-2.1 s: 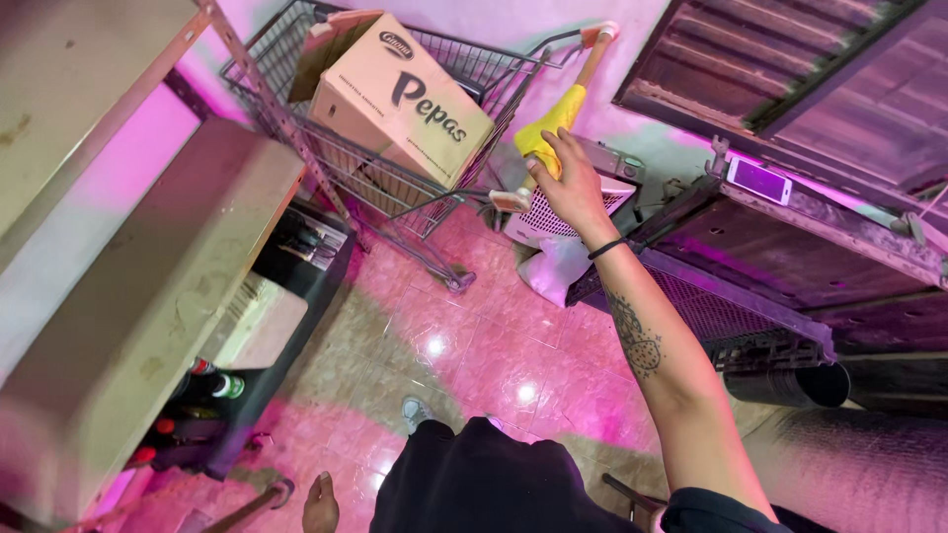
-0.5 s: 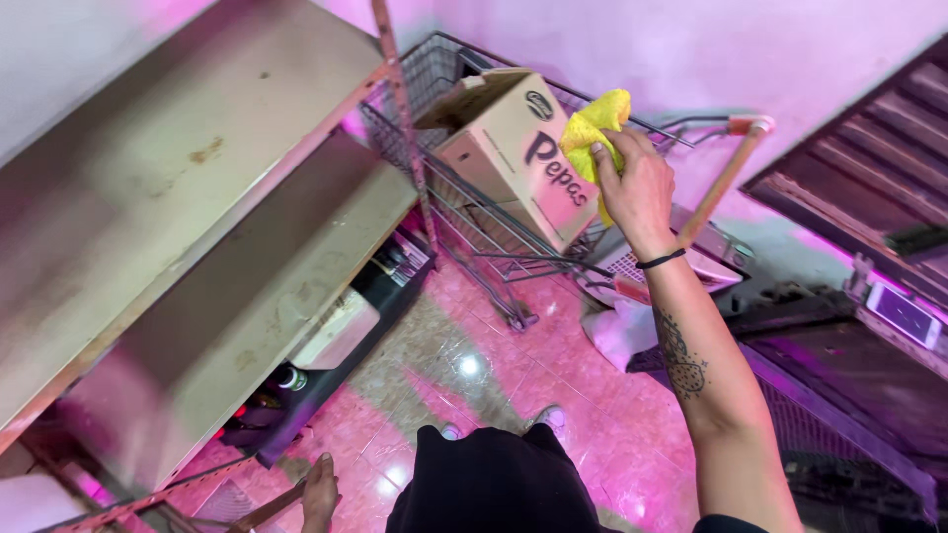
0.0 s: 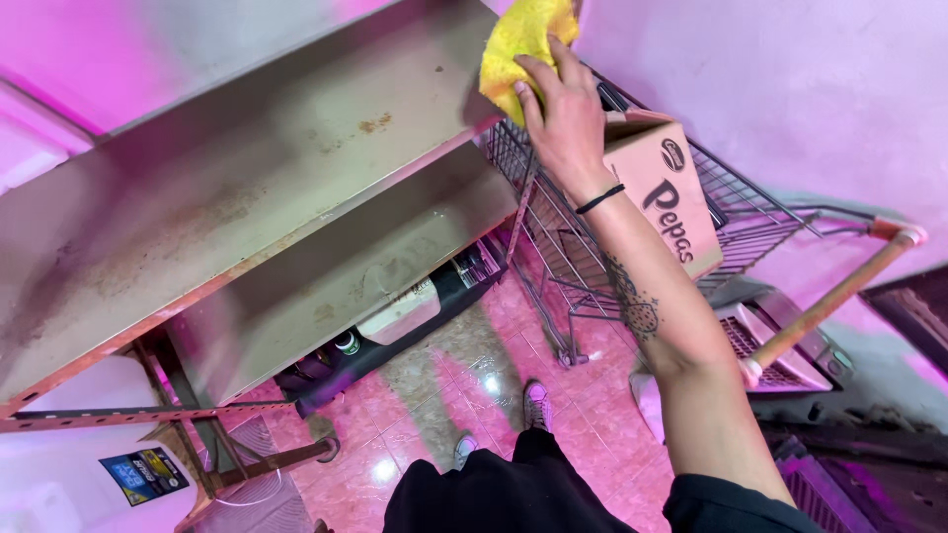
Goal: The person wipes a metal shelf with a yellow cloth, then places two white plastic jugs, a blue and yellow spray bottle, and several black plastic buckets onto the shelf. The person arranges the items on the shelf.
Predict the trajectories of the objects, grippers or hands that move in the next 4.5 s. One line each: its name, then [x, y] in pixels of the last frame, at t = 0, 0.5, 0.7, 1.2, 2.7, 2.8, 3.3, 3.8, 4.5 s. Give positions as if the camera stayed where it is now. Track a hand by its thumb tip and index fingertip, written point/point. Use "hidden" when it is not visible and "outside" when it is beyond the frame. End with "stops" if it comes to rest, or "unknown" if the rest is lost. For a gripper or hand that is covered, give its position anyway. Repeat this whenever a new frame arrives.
yellow cleaning cloth: [523, 52] [497, 57] [487, 46] [489, 44] [361, 152] [375, 109] [318, 163] [255, 213] [214, 183]
right hand: [521, 86]/[521, 64] [458, 91]/[454, 66] [439, 79]/[442, 53] [454, 89]/[446, 66] [350, 209]/[326, 176] [351, 170]/[336, 141] [306, 225]/[284, 196] [257, 273]/[229, 239] [211, 252]/[187, 222]

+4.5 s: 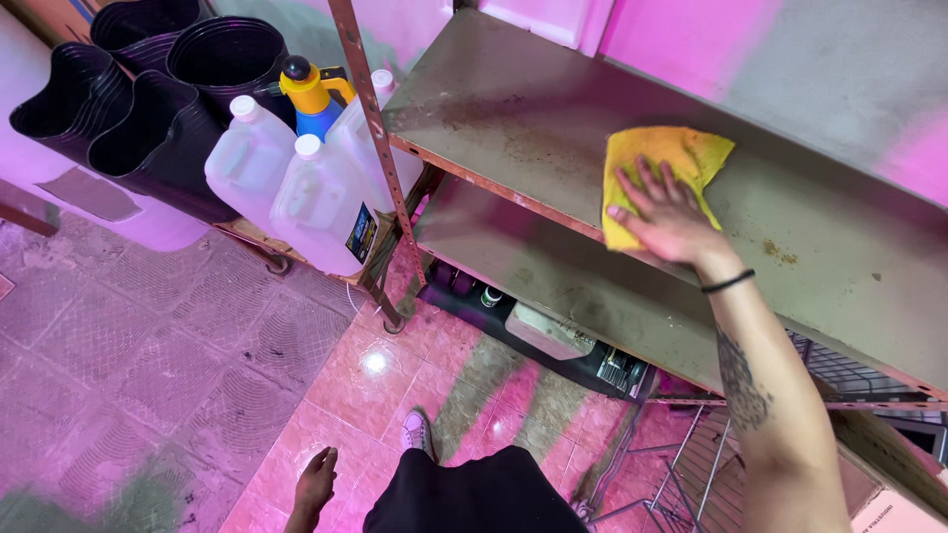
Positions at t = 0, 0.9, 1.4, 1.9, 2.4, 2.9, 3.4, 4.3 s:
yellow cleaning cloth: [661, 179] [496, 130] [462, 92] [472, 77] [522, 113] [547, 165] [568, 192] [851, 279]
left hand: [335, 446]/[332, 446] [314, 454]/[315, 456] [303, 459]/[304, 464] [309, 460]/[311, 464] [318, 454]/[319, 458] [320, 452]/[321, 455] [336, 444]/[336, 446] [370, 441]/[366, 439]
right hand: [602, 213]/[602, 173] [457, 163]/[466, 120] [415, 119]/[433, 86] [420, 110]/[436, 80] [466, 145]/[478, 109] [492, 203]/[499, 159] [516, 228]/[528, 182] [775, 267]/[791, 239]

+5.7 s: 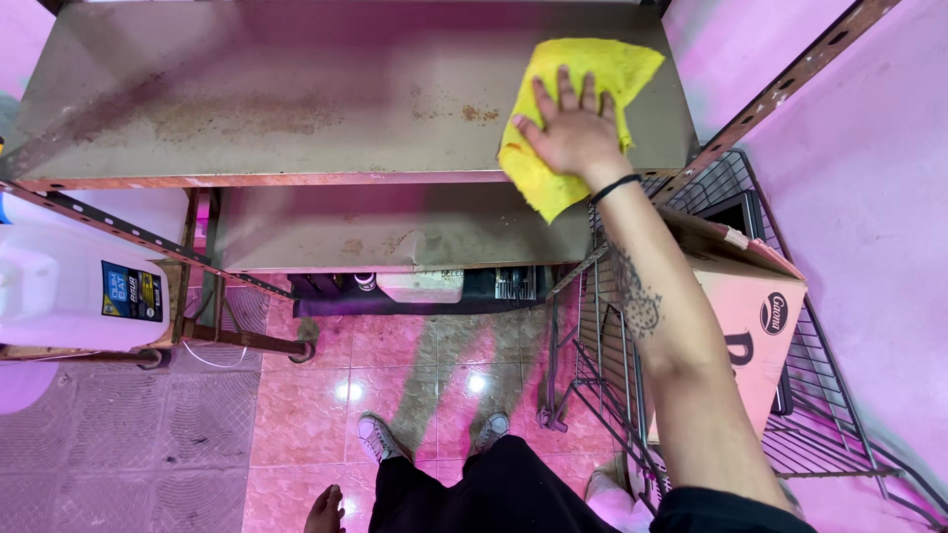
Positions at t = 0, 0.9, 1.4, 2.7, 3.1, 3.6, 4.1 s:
yellow cleaning cloth: [575, 116] [563, 131] [402, 145] [335, 243] [343, 233] [313, 243] [267, 256]
left hand: [338, 485]/[335, 485] [329, 478]/[328, 479] [318, 457]/[319, 455] [389, 484]/[392, 481] [383, 477]/[388, 476] [375, 475]/[381, 472] [368, 476]/[374, 473]
right hand: [518, 118]/[539, 82] [508, 161]/[512, 119] [372, 189]/[370, 154] [300, 271]/[308, 243] [304, 244]/[320, 219] [282, 265]/[287, 241] [247, 292]/[239, 268]

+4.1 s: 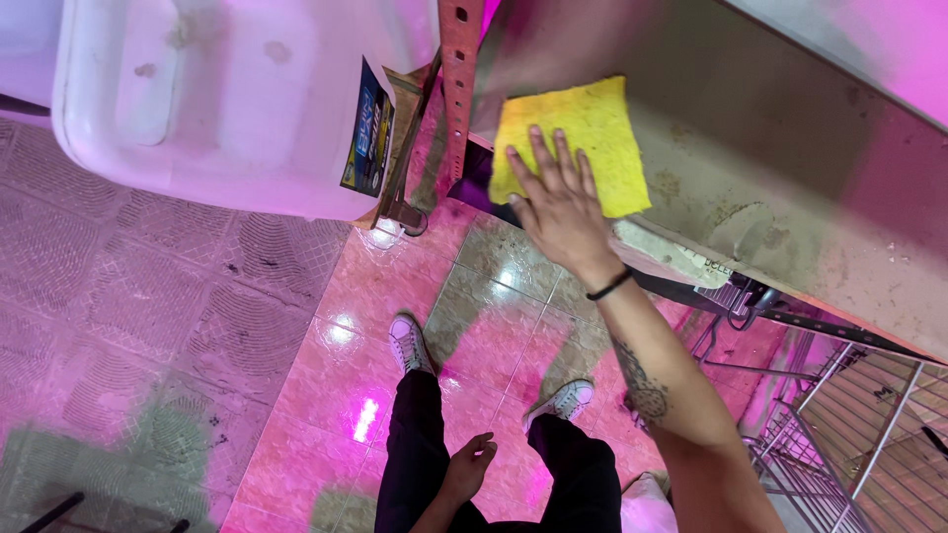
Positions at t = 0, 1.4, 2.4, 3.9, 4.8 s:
yellow cleaning cloth: [570, 148] [775, 214] [763, 241] outside [901, 309]
left hand: [494, 442]/[493, 432] [490, 448]/[489, 439] [496, 448]/[493, 439] [512, 461]/[507, 450] [517, 461]/[509, 451]
right hand: [508, 192]/[508, 141] [715, 190]/[749, 163] [699, 248]/[721, 206] [933, 290]/outside [868, 278]/[892, 251]

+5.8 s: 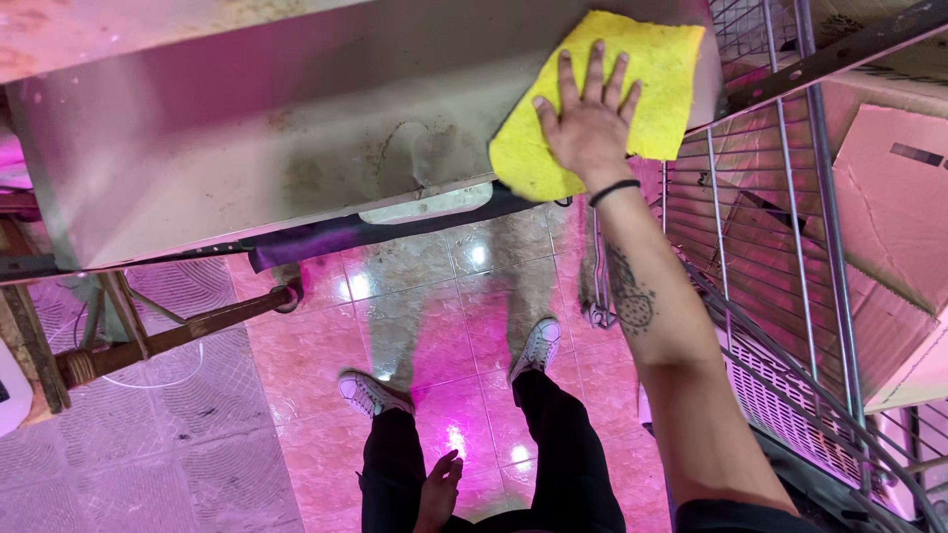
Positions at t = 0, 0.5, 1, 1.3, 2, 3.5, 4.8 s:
yellow cleaning cloth: [600, 101] [561, 113] [486, 143] [390, 138] [303, 197] [207, 202] [420, 164]
left hand: [460, 459]/[458, 449] [455, 460]/[454, 450] [452, 460]/[452, 449] [453, 460]/[453, 449] [445, 461]/[447, 451] [425, 461]/[431, 447] [422, 435]/[423, 422]
right hand: [535, 102]/[560, 59] [488, 145]/[500, 100] [422, 196]/[424, 146] [337, 154]/[350, 101] [263, 239]/[263, 181] [161, 256]/[161, 197] [361, 181]/[373, 128]

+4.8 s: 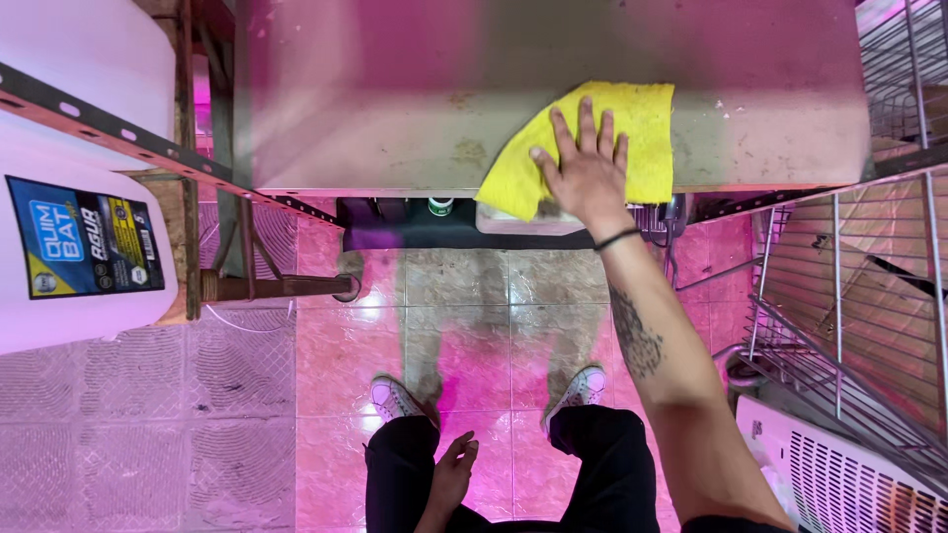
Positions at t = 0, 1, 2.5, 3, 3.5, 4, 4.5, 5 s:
yellow cleaning cloth: [590, 148] [625, 170] [815, 453] outside outside outside outside outside
left hand: [475, 442]/[475, 430] [493, 451]/[489, 440] [719, 373]/[709, 322] [943, 462]/outside unknown
right hand: [533, 151]/[549, 109] [579, 181]/[590, 139] outside outside outside outside outside outside

